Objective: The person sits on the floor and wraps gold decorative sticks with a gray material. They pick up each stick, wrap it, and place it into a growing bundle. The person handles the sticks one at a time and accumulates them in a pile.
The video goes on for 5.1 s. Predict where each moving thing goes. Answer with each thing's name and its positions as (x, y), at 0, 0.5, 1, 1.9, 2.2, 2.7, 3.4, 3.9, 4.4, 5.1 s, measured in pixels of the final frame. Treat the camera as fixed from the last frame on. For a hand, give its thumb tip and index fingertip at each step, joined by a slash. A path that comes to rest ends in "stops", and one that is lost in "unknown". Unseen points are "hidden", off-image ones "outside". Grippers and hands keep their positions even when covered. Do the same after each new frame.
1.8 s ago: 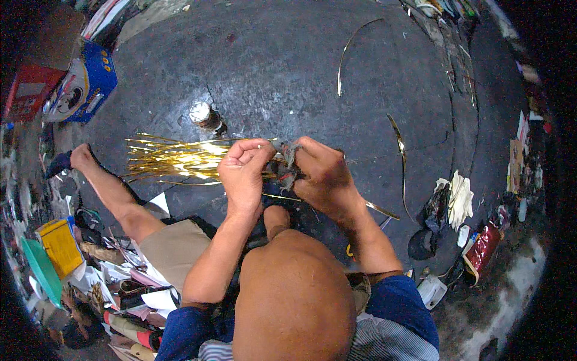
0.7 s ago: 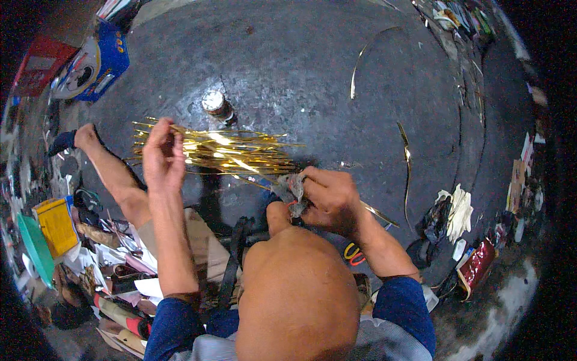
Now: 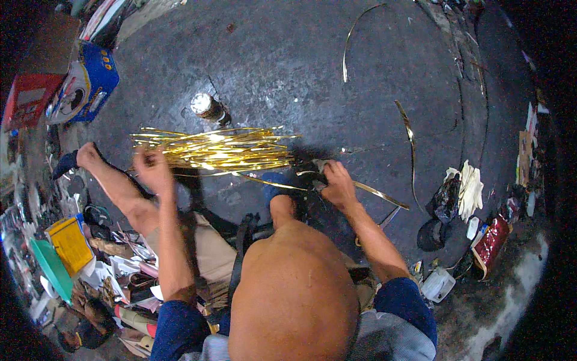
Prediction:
gray cloth: (319, 173) (300, 166) (273, 155) (277, 164) (279, 182) (320, 204) (309, 123) (296, 154) (282, 159) (297, 195)
gold strip: (359, 185) (338, 176) (260, 154) (259, 158) (238, 163) (227, 180) hidden hidden hidden hidden
gold strip: (350, 33) (350, 33) (350, 33) (350, 33) (350, 33) (350, 33) (301, 56) (287, 109) (274, 116) (242, 180)
left hand: (156, 149)/(145, 145) (278, 151)/(276, 148) (252, 140)/(245, 130) (250, 150)/(249, 145) (188, 136)/(187, 134) (135, 147)/(129, 149) (282, 146)/(292, 119) (277, 149)/(275, 138) (262, 152)/(262, 146) (162, 142)/(162, 143)
right hand: (320, 177)/(325, 167) (296, 175)/(296, 154) (268, 163)/(265, 145) (267, 175)/(273, 159) (275, 192)/(278, 175) (328, 207)/(330, 201) (310, 124)/(317, 119) (290, 165)/(292, 135) (280, 167)/(279, 155) (299, 202)/(303, 191)

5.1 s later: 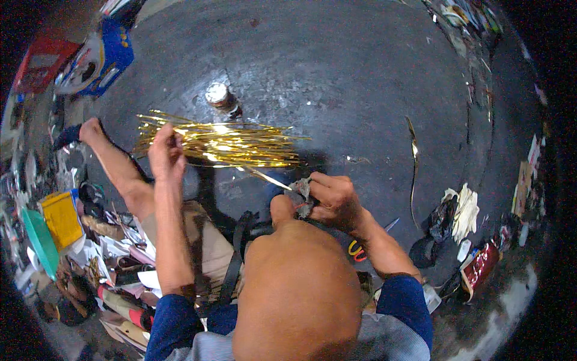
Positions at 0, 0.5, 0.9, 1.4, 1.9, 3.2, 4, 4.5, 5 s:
gray cloth: (301, 197) (401, 142) (363, 127) (285, 147) (279, 151) (304, 203) (256, 134) (322, 179) (399, 240)
bundle of gold strips: (221, 143) (221, 143) (221, 143) (221, 143) (221, 143) (221, 143) (202, 141) (233, 139) (418, 199)
gold strip: (416, 162) (411, 130) (370, 152) (330, 170) (333, 184) (196, 181) hidden hidden hidden
left hand: (169, 127)/(169, 128) (140, 141)/(128, 143) (282, 150)/(279, 140) (265, 140)/(267, 135) (262, 140)/(260, 134) (127, 147)/(113, 137) (212, 143)/(234, 148) (209, 157)/(215, 157) (129, 148)/(127, 147)
right hand: (302, 204)/(308, 193) (399, 142)/(403, 139) (357, 134)/(363, 116) (277, 161)/(282, 137) (270, 157)/(279, 147) (307, 210)/(308, 199) (248, 157)/(258, 136) (271, 166)/(270, 157) (400, 240)/(414, 232)

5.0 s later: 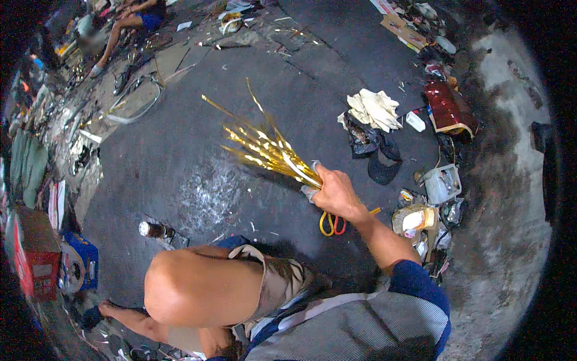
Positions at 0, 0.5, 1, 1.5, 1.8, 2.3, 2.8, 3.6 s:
gray cloth: (309, 190) (325, 137) (332, 127) (331, 149) (288, 166) (254, 229) (311, 232) (301, 231)
bundle of gold strips: (281, 159) (335, 121) (348, 119) (339, 127) stops
left hand: (137, 299)/(137, 301) (147, 256)/(144, 255) (207, 247)/(205, 246) (215, 266)/(214, 266) (194, 237)/(193, 234) (243, 235)/(244, 230) (255, 235)/(254, 233) (263, 246)/(264, 243)
right hand: (307, 189)/(314, 173) (323, 132)/(330, 128) (333, 125)/(345, 124) (332, 147)/(348, 149) (287, 169)/(294, 166) (248, 235)/(252, 228) (301, 235)/(307, 227) (298, 241)/(294, 236)

